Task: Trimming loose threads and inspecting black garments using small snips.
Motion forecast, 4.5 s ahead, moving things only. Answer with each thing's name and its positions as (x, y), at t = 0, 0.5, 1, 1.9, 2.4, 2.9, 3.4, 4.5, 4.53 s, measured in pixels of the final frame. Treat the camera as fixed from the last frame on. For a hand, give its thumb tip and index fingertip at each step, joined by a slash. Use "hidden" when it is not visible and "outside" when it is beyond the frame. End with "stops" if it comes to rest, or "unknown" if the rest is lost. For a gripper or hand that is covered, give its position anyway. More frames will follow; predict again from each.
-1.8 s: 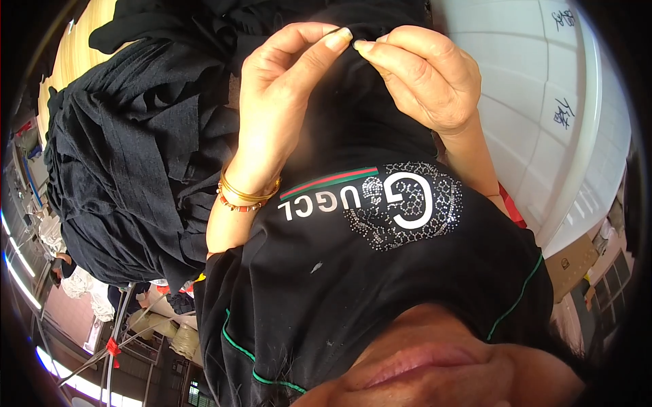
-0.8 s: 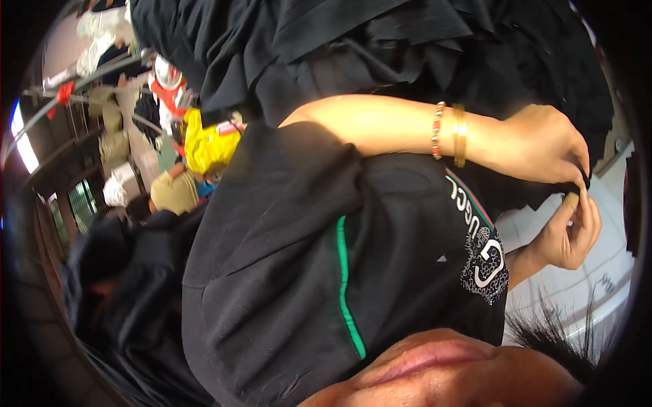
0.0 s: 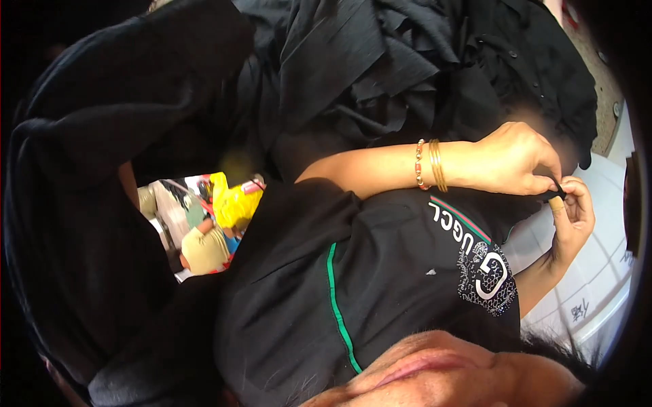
black buttoned garment: (530, 112) (536, 107) (534, 172) (495, 142) (490, 148) (508, 166) (512, 164) (515, 178) (515, 180)
left hand: (546, 188)/(551, 179) (541, 174)/(549, 171) (541, 151)/(556, 156) (515, 108)/(514, 102) (506, 106)/(507, 106) (523, 129)/(528, 122) (537, 139)/(538, 140) (523, 152)/(533, 144) (522, 153)/(532, 146)
right hand: (554, 195)/(564, 186) (547, 188)/(554, 180) (544, 168)/(553, 163) (517, 151)/(524, 132) (525, 152)/(530, 140) (533, 157)/(532, 150) (532, 170)/(538, 162) (544, 177)/(561, 155) (543, 178)/(565, 149)

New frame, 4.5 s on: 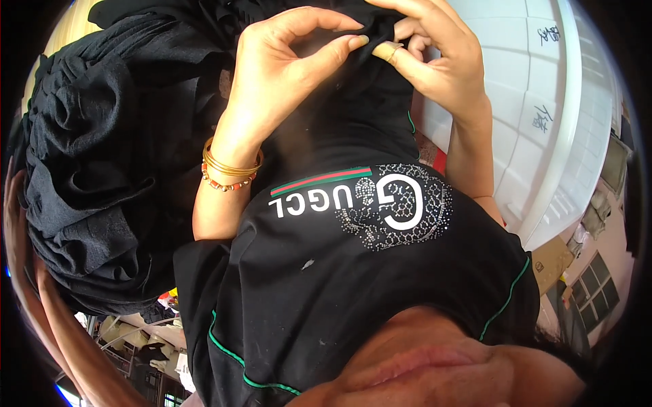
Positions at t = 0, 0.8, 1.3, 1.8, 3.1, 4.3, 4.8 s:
black buttoned garment: (357, 71) (363, 76) (367, 75) (323, 44) (374, 58) (392, 56) (395, 58)
left hand: (343, 43)/(348, 28) (346, 39)/(357, 27) (358, 38)/(370, 26) (307, 9)/(307, 1) (380, 14)/(380, 1) (379, 36)/(381, 21) (371, 31)/(381, 18)
right hand: (382, 42)/outside (371, 49)/(379, 33) (369, 43)/(379, 31) (351, 36)/(381, 14) (410, 61)/(392, 43) (408, 33)/(403, 27) (403, 32)/(400, 18)

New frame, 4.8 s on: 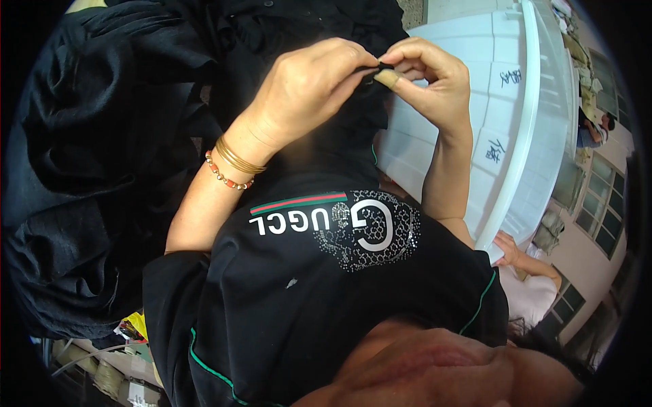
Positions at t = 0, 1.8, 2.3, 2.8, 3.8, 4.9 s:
black buttoned garment: (362, 97) (441, 95) (393, 46) (330, 1) stops
black buttoned garment: hidden hidden hidden (293, 72) (275, 95) (313, 106)
left hand: (357, 72)/(371, 61) (296, 6)/outside (299, 8)/(293, 5) (308, 150)/(319, 132) (276, 75)/(284, 66) (308, 65)/(311, 60)
right hand: (384, 75)/(384, 61) (548, 130)/(547, 92) unknown

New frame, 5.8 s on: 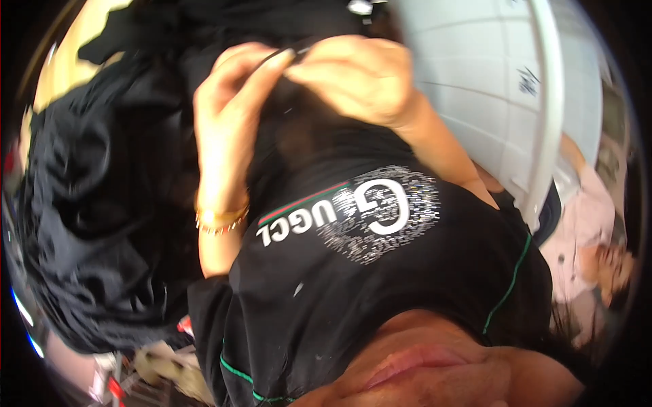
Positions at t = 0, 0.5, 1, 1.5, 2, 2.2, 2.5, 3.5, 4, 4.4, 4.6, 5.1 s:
black buttoned garment: (290, 92) (270, 24) (264, 38) (262, 47) (315, 98) (320, 98) (315, 99) (318, 102) (310, 102) (311, 101) (303, 90) (271, 78)
left hand: (278, 63)/(281, 58) (256, 69)/(260, 60) (261, 75)/(263, 63) (275, 76)/(274, 64) (292, 74)/(293, 58) (290, 73)/(295, 57) (286, 73)/(291, 58) (291, 75)/(293, 63) (281, 76)/(285, 64) (286, 73)/(288, 63) (271, 59)/(272, 46) (241, 43)/(247, 38)
right hand: (302, 74)/(301, 71) (294, 74)/(297, 67) (296, 74)/(298, 68) (305, 77)/(300, 71) (318, 69)/(304, 52) (328, 61)/(315, 44) (315, 70)/(308, 57) (322, 75)/(322, 63) (311, 71)/(311, 57) (309, 61)/(307, 49) (310, 47)/(305, 37) (295, 47)/(261, 28)

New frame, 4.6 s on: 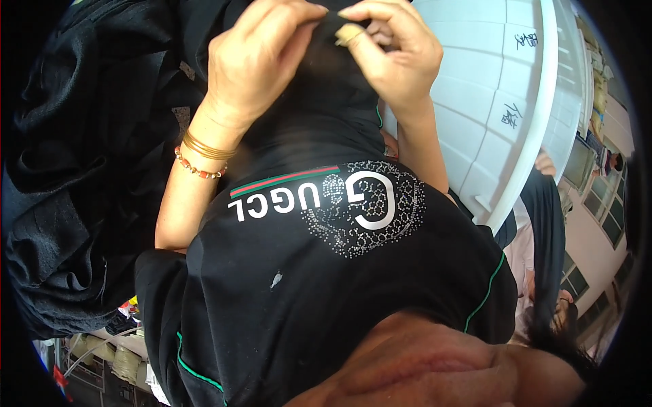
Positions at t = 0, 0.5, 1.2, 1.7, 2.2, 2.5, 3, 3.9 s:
black buttoned garment: (324, 61) (289, 39) (261, 78) (256, 93) (261, 82) (267, 76) (296, 40) (315, 42)
left hand: (303, 19)/(316, 6) outside outside outside outside outside outside (307, 7)/outside
right hand: (349, 23)/(352, 11) (328, 19)/outside (321, 45)/(300, 21) (335, 29)/(305, 3) outside (308, 9)/outside (336, 4)/outside (335, 27)/(333, 13)

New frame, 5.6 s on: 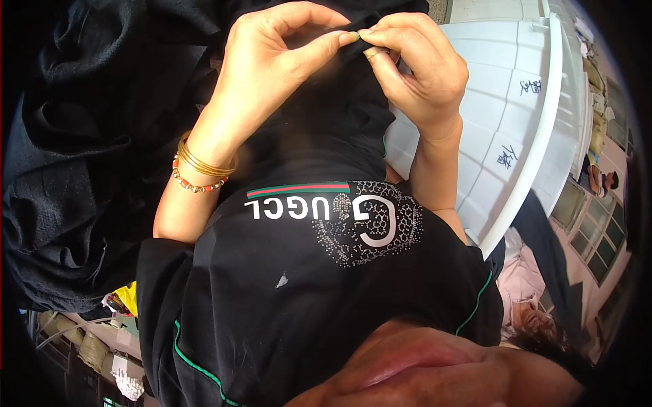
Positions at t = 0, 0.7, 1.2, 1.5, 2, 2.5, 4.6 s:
black buttoned garment: (346, 81) (357, 86) (353, 84) (352, 89) (353, 78) (354, 60) (340, 48)
left hand: (335, 39)/(340, 22) (347, 46)/(359, 34) (342, 44)/(353, 31) (342, 49)/(352, 36) (339, 36)/(348, 20) (335, 27)/(341, 14) outside
right hand: (376, 39)/(370, 32) (399, 75)/(401, 48) (367, 54)/(374, 35) (378, 72)/(389, 53) (358, 49)/(373, 32) (384, 30)/(383, 9) (415, 47)/(416, 37)

